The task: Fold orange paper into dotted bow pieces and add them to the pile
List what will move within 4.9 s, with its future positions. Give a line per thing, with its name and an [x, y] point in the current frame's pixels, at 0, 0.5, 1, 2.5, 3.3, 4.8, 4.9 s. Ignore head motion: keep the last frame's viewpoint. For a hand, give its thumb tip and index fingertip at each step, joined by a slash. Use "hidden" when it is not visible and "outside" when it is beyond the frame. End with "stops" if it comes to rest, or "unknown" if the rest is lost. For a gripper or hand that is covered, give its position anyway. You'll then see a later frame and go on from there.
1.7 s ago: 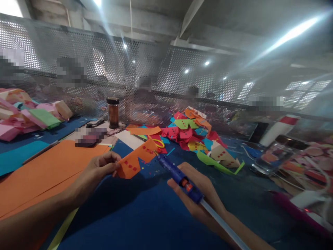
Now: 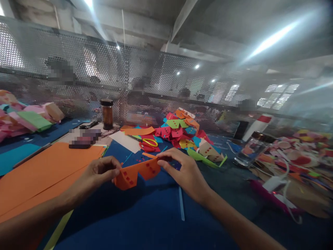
orange dotted paper bow: [138, 172] [140, 172] [139, 169] [139, 169] [144, 177] [137, 169] [137, 167]
left hand: [124, 170]/[120, 174] [122, 165]/[121, 168] [121, 163]/[120, 163] [122, 165]/[121, 162] [122, 164]/[119, 163] [122, 162]/[120, 147] [122, 163]/[121, 147]
right hand: [160, 161]/[156, 158] [160, 162]/[159, 165] [160, 162]/[159, 165] [161, 165]/[159, 167] [157, 172]/[155, 169] [151, 186]/[149, 184] [151, 184]/[150, 182]

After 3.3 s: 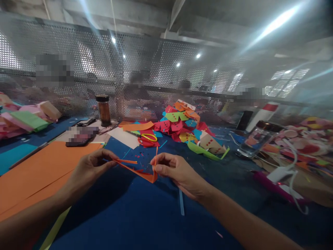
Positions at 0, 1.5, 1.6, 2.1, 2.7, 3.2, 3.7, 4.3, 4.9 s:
orange dotted paper bow: [140, 174] [133, 166] [133, 163] [135, 162] [132, 167] [133, 169] stops
left hand: [117, 161]/[115, 160] [117, 158]/[116, 143] [117, 160]/[116, 144] [116, 166]/[121, 157] [134, 188]/[142, 189] [138, 190]/[140, 199] [138, 198]/[144, 205] [137, 203]/[146, 208] [141, 208]/[146, 214]
right hand: [153, 168]/[152, 165] [148, 182]/[146, 180] [148, 180]/[147, 178] [150, 173]/[148, 172] [144, 192]/[142, 191] [144, 207]/[146, 201] [148, 207]/[148, 205] [151, 201]/[151, 203] [154, 202]/[153, 202]

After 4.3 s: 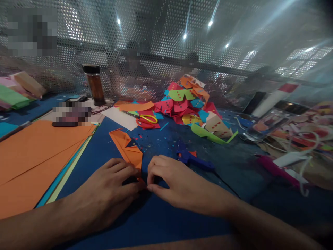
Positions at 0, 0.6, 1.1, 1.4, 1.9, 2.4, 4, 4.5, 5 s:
orange dotted paper bow: [131, 152] [130, 153] [130, 153] [130, 154] [130, 153] [130, 153] [133, 163] [123, 183] [121, 188]
left hand: [136, 188]/[145, 192] [139, 193]/[145, 199] [140, 194]/[144, 198] [139, 195]/[147, 197] [141, 198]/[145, 201] [144, 199]/[147, 200] unknown
right hand: [151, 185]/[151, 188] [154, 186]/[153, 187] [153, 186]/[152, 184] [155, 186]/[151, 182] [156, 189]/[151, 182] [157, 187]/[152, 182] [156, 185]/[154, 182] [157, 144]/[156, 139] [155, 147]/[154, 147]

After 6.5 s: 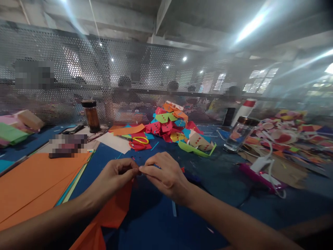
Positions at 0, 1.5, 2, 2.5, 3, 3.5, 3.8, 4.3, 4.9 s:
orange dotted paper bow: [106, 217] [100, 225] [99, 228] [99, 226] [99, 226] [99, 227] [98, 226] [102, 210] [112, 202]
left hand: [140, 169]/[139, 178] [137, 173]/[138, 180] [135, 176]/[135, 183] [136, 173]/[138, 180] [136, 174]/[137, 180] [136, 173]/[136, 180] [136, 172]/[136, 179] [130, 157]/[130, 163] [127, 151]/[126, 156]
right hand: [146, 172]/[140, 171] [142, 171]/[142, 173] [142, 172]/[141, 173] [141, 172]/[142, 174] [141, 172]/[143, 173] [140, 172]/[142, 175] [140, 171]/[142, 174] [136, 185]/[137, 182] outside/[123, 226]

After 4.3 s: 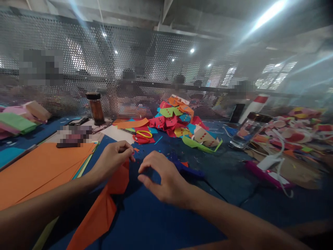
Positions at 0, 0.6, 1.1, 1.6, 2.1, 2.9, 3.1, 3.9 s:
orange dotted paper bow: [108, 198] [117, 191] [122, 189] [126, 173] [140, 149] [135, 150] [135, 151] [136, 153]
left hand: [135, 149]/[134, 155] [131, 143]/[130, 149] [129, 141]/[129, 145] [129, 142]/[128, 147] [125, 150]/[126, 142] [121, 153]/[118, 147] [122, 154]/[119, 148] [120, 150]/[119, 149]
right hand: [140, 176]/[141, 174] [119, 242]/[127, 213] [125, 231]/[125, 213] [132, 195]/[135, 192] [158, 143]/[159, 148] [155, 149]/[154, 144] [154, 148]/[155, 144] [156, 147]/[154, 150]

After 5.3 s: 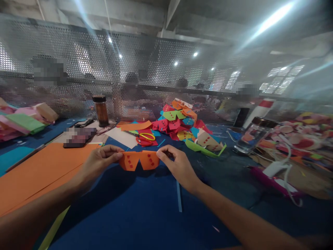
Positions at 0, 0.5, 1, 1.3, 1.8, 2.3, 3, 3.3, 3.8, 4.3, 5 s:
orange dotted paper bow: [139, 159] [139, 159] [140, 160] [139, 158] [139, 159] [143, 145] [130, 151] [130, 153] [153, 128] [208, 127] hidden
left hand: [125, 153]/[124, 153] [125, 153]/[123, 155] [126, 154]/[123, 156] [126, 152]/[124, 149] [125, 151]/[124, 147] [134, 166]/[135, 155] [140, 172]/[138, 176] [141, 173]/[144, 171] [143, 183]/[140, 184] [142, 187]/[137, 195] [139, 186]/[135, 193]
right hand: [158, 151]/[158, 157] [158, 151]/[157, 157] [158, 152]/[157, 156] [158, 152]/[155, 150] [158, 153]/[157, 154] [165, 142]/[163, 144] [153, 146]/[153, 149] [154, 148]/[153, 150] [180, 127]/[178, 129] [227, 119]/[226, 116] unknown

